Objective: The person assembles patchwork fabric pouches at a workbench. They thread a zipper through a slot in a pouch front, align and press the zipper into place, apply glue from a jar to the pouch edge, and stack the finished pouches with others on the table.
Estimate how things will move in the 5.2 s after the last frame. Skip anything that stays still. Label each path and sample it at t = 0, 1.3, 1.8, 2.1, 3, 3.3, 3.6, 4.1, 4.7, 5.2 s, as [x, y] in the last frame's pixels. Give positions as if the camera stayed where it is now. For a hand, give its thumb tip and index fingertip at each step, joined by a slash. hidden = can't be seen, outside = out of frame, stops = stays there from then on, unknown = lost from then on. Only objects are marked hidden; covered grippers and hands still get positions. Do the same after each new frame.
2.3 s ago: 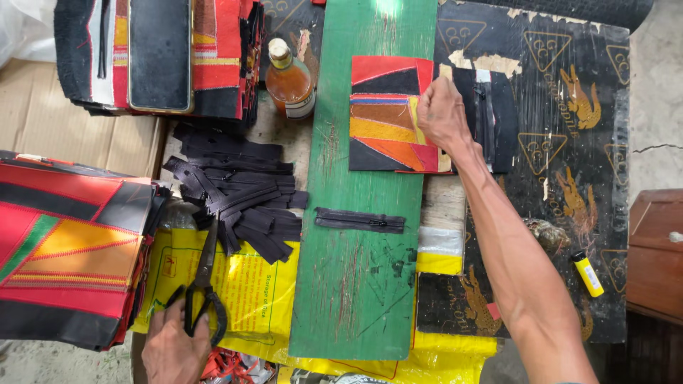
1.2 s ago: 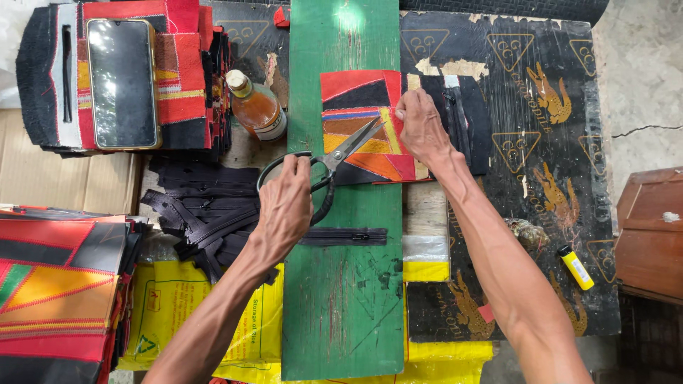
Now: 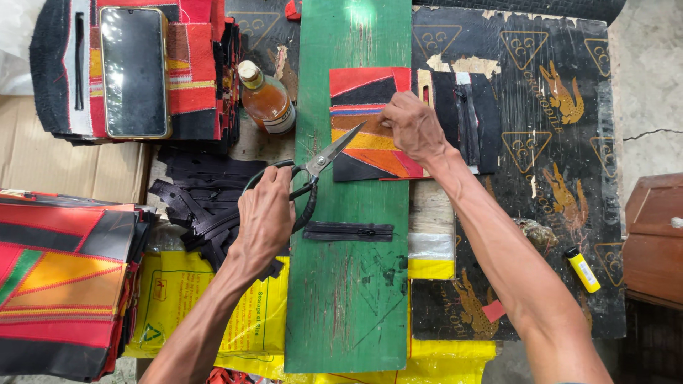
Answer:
black-handled scissors: [312, 169] [311, 185] [233, 260] [266, 244] stops
patchwork pouch panel with tan slot trim: [387, 125] [393, 122] [398, 114] [398, 114] [417, 97] [386, 269] [373, 265] [380, 267] [374, 285] [373, 304]
left hand: [288, 199]/[287, 177] [292, 210]/[286, 204] [238, 289]/[213, 273] [342, 213]/[332, 187] [337, 144]/[347, 113] [341, 295]/[342, 266] [334, 266]/[339, 244] [337, 252]/[342, 230] [338, 271]/[340, 250] [344, 290]/[342, 269]
right hand: [386, 116]/[382, 117] [416, 92]/[414, 97] [576, 289]/[593, 278] [616, 361]/[658, 370] [461, 264]/[467, 219] [427, 271]/[427, 239] [418, 260]/[413, 237] [427, 257]/[420, 238] [430, 264]/[429, 252] [428, 277]/[426, 268]

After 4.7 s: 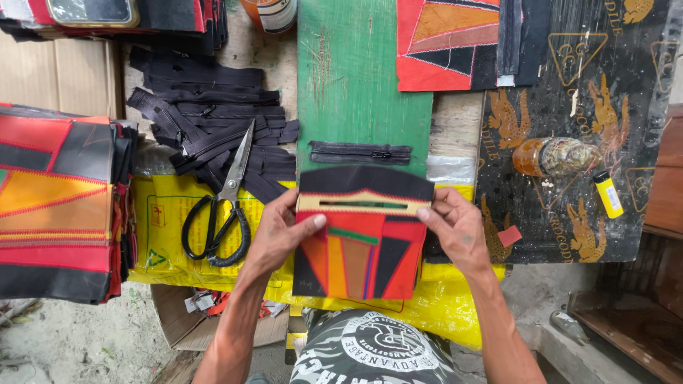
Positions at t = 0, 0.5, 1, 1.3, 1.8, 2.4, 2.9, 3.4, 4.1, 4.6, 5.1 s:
patchwork pouch panel with tan slot trim: [361, 233] [360, 252] [362, 203] [361, 205] [362, 205] [362, 206] [362, 205] [361, 206] [362, 206] [367, 210] [369, 207]
black zipper: [360, 154] [360, 154] [360, 154] [360, 154] [360, 154] [360, 154] [360, 154] [360, 154] [360, 154] [367, 166] [370, 166]
left hand: [323, 219]/[326, 195] [329, 238]/[328, 216] [331, 189]/[326, 170] [330, 191]/[326, 172] [331, 191]/[327, 175] [331, 192]/[327, 177] [332, 189]/[327, 177] [330, 188]/[326, 176] [332, 188]/[327, 181] [314, 173]/[334, 176] [327, 183]/[328, 167]
right hand: [422, 211]/[421, 197] [418, 224]/[417, 214] [416, 168]/[424, 154] [413, 172]/[423, 157] [416, 171]/[424, 157] [415, 172]/[423, 157] [411, 173]/[431, 145] [403, 177]/[404, 170] [399, 181]/[399, 172] stops

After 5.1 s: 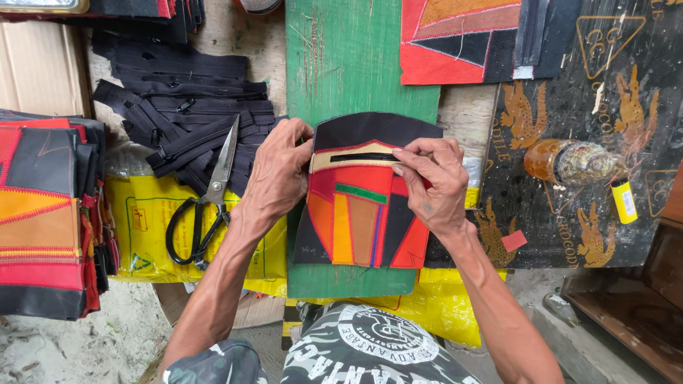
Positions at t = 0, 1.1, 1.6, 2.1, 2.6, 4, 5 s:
left hand: [321, 164]/[322, 147] [307, 149]/[304, 135] [306, 144]/[306, 129] [307, 143]/[310, 123] [304, 143]/[310, 118] [304, 148]/[309, 122] [304, 144]/[313, 118]
right hand: [397, 166]/[397, 152] [396, 171]/[383, 152] [398, 172]/[379, 153] [373, 168]/[366, 152] [370, 169]/[360, 153] [349, 168]/[344, 153] [338, 166]/[338, 150]

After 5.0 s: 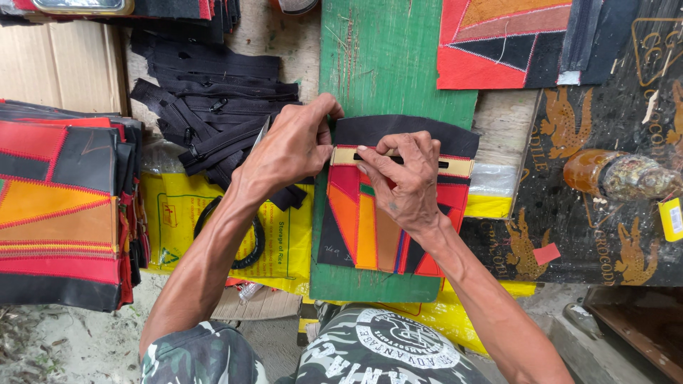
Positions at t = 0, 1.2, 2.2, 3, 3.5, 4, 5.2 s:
patchwork pouch panel with tan slot trim: [392, 196] [387, 189] [372, 183] [376, 184] [376, 176] [398, 182] [409, 95]
black zipper: [397, 160] [384, 150] [371, 145] [380, 145] [382, 136] [404, 160] [395, 142]
left hand: [326, 142]/[337, 115] [360, 156]/[362, 143] [388, 167]/[407, 140] [333, 146]/[329, 129] [334, 123]/[320, 83] [338, 147]/[333, 116] [392, 206]/[380, 163]
right hand: [359, 165]/[360, 149] [393, 161]/[391, 145] [420, 151]/[413, 142] [433, 153]/[430, 138] [438, 130]/[454, 108] [465, 172]/[484, 115] [435, 193]/[432, 181]

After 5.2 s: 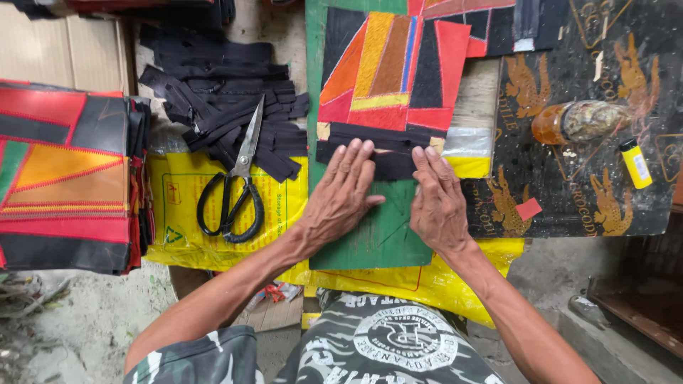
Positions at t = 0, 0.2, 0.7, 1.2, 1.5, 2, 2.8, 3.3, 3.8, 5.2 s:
patchwork pouch panel with tan slot trim: [390, 94] [391, 93] [388, 92] [390, 96] [395, 98] [400, 99] [393, 96] [388, 93] [390, 92] [388, 138]
black zipper: [381, 138] [382, 138] [386, 135] [392, 143] [399, 151] [391, 146] [392, 143] [391, 136] [379, 136] [389, 150]
left hand: [383, 199]/[368, 159] [360, 190]/[339, 153] [363, 144]/[355, 131] [397, 135]/[382, 122] [394, 142]/[389, 122] [345, 129]/[332, 117] [375, 125]/[362, 106] [386, 143]/[370, 121] [339, 135]/[321, 110] [333, 171]/[297, 122]
right hand: [422, 183]/[418, 170] [426, 186]/[423, 174] [435, 139]/[441, 134] [407, 140]/[433, 127] [416, 147]/[439, 132] [435, 145]/[448, 133] [432, 140]/[440, 127] [415, 151]/[436, 124] [422, 151]/[435, 126] [480, 129]/[447, 84]

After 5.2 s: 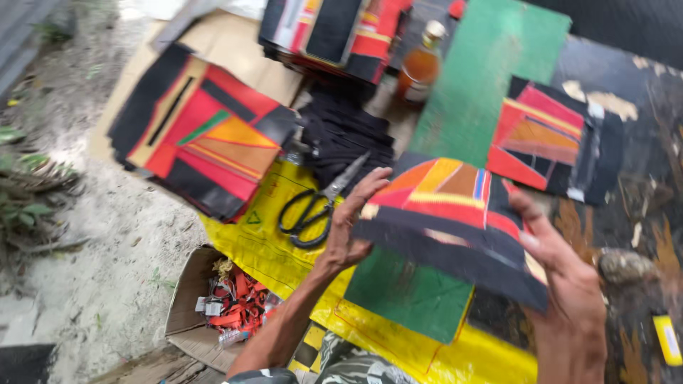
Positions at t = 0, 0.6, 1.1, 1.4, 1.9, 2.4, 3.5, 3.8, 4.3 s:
patchwork pouch panel with tan slot trim: [450, 219] [193, 115] [214, 136] stops
black zipper: [586, 153] [586, 153] [614, 152] [603, 152] [651, 150] [537, 183] [489, 194] [491, 187] [488, 182]
left hand: [394, 228]/[386, 180] [171, 148]/[166, 159] [464, 177]/[459, 150] [483, 167]/[472, 128] [489, 160]/[491, 140] [484, 198]/[492, 193] [450, 243]/[456, 223] [443, 235]/[449, 213] [433, 228]/[447, 204]
right hand: [528, 238]/[509, 198] [503, 259]/[503, 250] [549, 186]/[578, 177] [544, 184]/[582, 175] [582, 171]/[607, 159] [536, 196]/[552, 171] [458, 247]/[470, 223] [453, 234]/[465, 207] [448, 228]/[461, 199]

